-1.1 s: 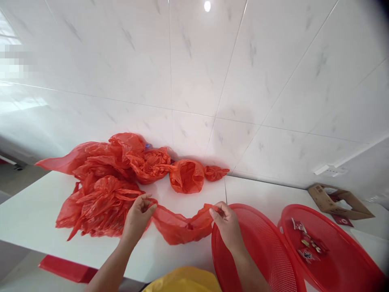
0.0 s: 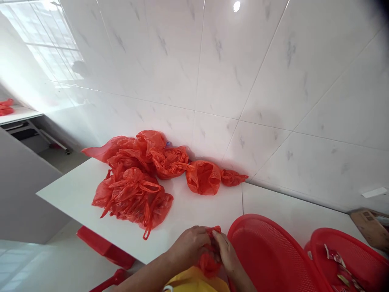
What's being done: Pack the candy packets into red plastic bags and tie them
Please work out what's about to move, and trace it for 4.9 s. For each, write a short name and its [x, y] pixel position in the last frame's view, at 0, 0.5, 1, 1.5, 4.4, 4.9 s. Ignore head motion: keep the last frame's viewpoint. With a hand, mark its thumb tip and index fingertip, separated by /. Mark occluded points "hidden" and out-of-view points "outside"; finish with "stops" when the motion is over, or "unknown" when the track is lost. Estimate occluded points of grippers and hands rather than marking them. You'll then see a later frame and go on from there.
red plastic bag: [210, 255] [206, 251] [210, 248] [201, 241] hidden hidden
left hand: [210, 247]/[212, 252] [200, 242]/[203, 239] [204, 245]/[205, 243] [188, 271]/[187, 269] [175, 164]/[177, 159] [177, 158]/[176, 157]
right hand: [213, 228]/[206, 237] [211, 242]/[207, 231] [213, 227]/[209, 226] [218, 216]/[212, 215] unknown

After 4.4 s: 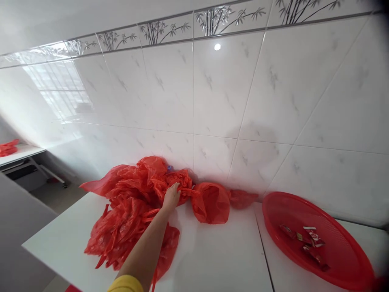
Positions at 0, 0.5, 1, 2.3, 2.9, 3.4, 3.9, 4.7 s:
red plastic bag: [181, 185] [182, 185] [199, 214] [251, 269] [249, 279] [253, 252] [255, 279] [229, 258]
red plastic basket: [316, 241] [316, 241] [316, 241] [316, 241] [316, 241] [316, 241] [334, 238] outside
left hand: [179, 192]/[180, 185] [180, 185]/[179, 184] [202, 212]/[195, 205] [220, 269]/[218, 252] [207, 242]/[205, 248] [216, 241]/[212, 246] [221, 247]/[221, 246] [212, 238]/[211, 231]

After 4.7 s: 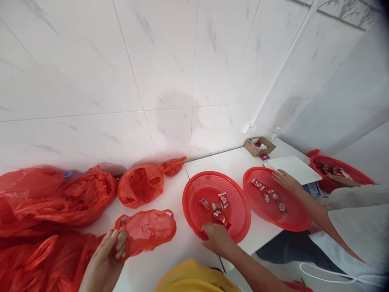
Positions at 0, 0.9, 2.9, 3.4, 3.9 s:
red plastic bag: [148, 230] [154, 230] hidden [139, 252] [135, 243]
red plastic basket: [216, 208] [197, 229] stops
open red bag stuffed with bags: [140, 185] [140, 185] [143, 189] [147, 203] [147, 203]
bunch of candy packets: [222, 217] [210, 225] hidden [129, 255] [131, 255]
right hand: [205, 240]/[203, 235] [212, 221]/[210, 225] [158, 205]/[154, 205] [155, 213]/[151, 205] [160, 242]/[155, 243]

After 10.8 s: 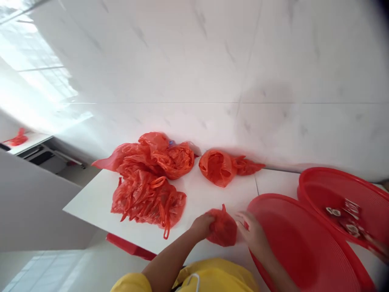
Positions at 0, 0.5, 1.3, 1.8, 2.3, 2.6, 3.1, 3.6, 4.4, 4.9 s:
red plastic bag: [221, 228] [149, 180] [145, 181] hidden hidden hidden hidden hidden hidden hidden
red plastic bag: hidden hidden hidden hidden hidden [219, 164] [226, 229] [238, 239] [266, 254] [253, 238]
left hand: [216, 232]/[221, 225] [144, 193]/[148, 184] [145, 192]/[141, 183] [205, 186]/[209, 182] unknown
right hand: [239, 221]/[235, 216] [240, 226]/[238, 223] [236, 236]/[232, 232] [253, 244]/[248, 223] [255, 246]/[248, 222] [254, 247]/[248, 223] [232, 224]/[233, 209] [253, 245]/[248, 244] unknown

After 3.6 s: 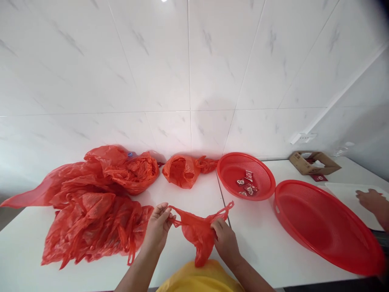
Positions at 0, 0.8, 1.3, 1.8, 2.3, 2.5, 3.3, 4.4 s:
red plastic bag: [199, 233] [213, 236] [214, 227] [203, 233] [203, 227] [199, 226] [185, 208] [183, 210]
red plastic basket: [246, 177] [246, 177] [246, 177] [246, 177] [245, 175] [243, 181] [240, 218] [240, 218]
left hand: [171, 208]/[167, 206] [208, 248]/[211, 232] [187, 241]/[189, 232] [177, 214]/[176, 218] [176, 210]/[170, 223] [174, 208]/[168, 223] [172, 202]/[165, 212] [170, 205]/[164, 214]

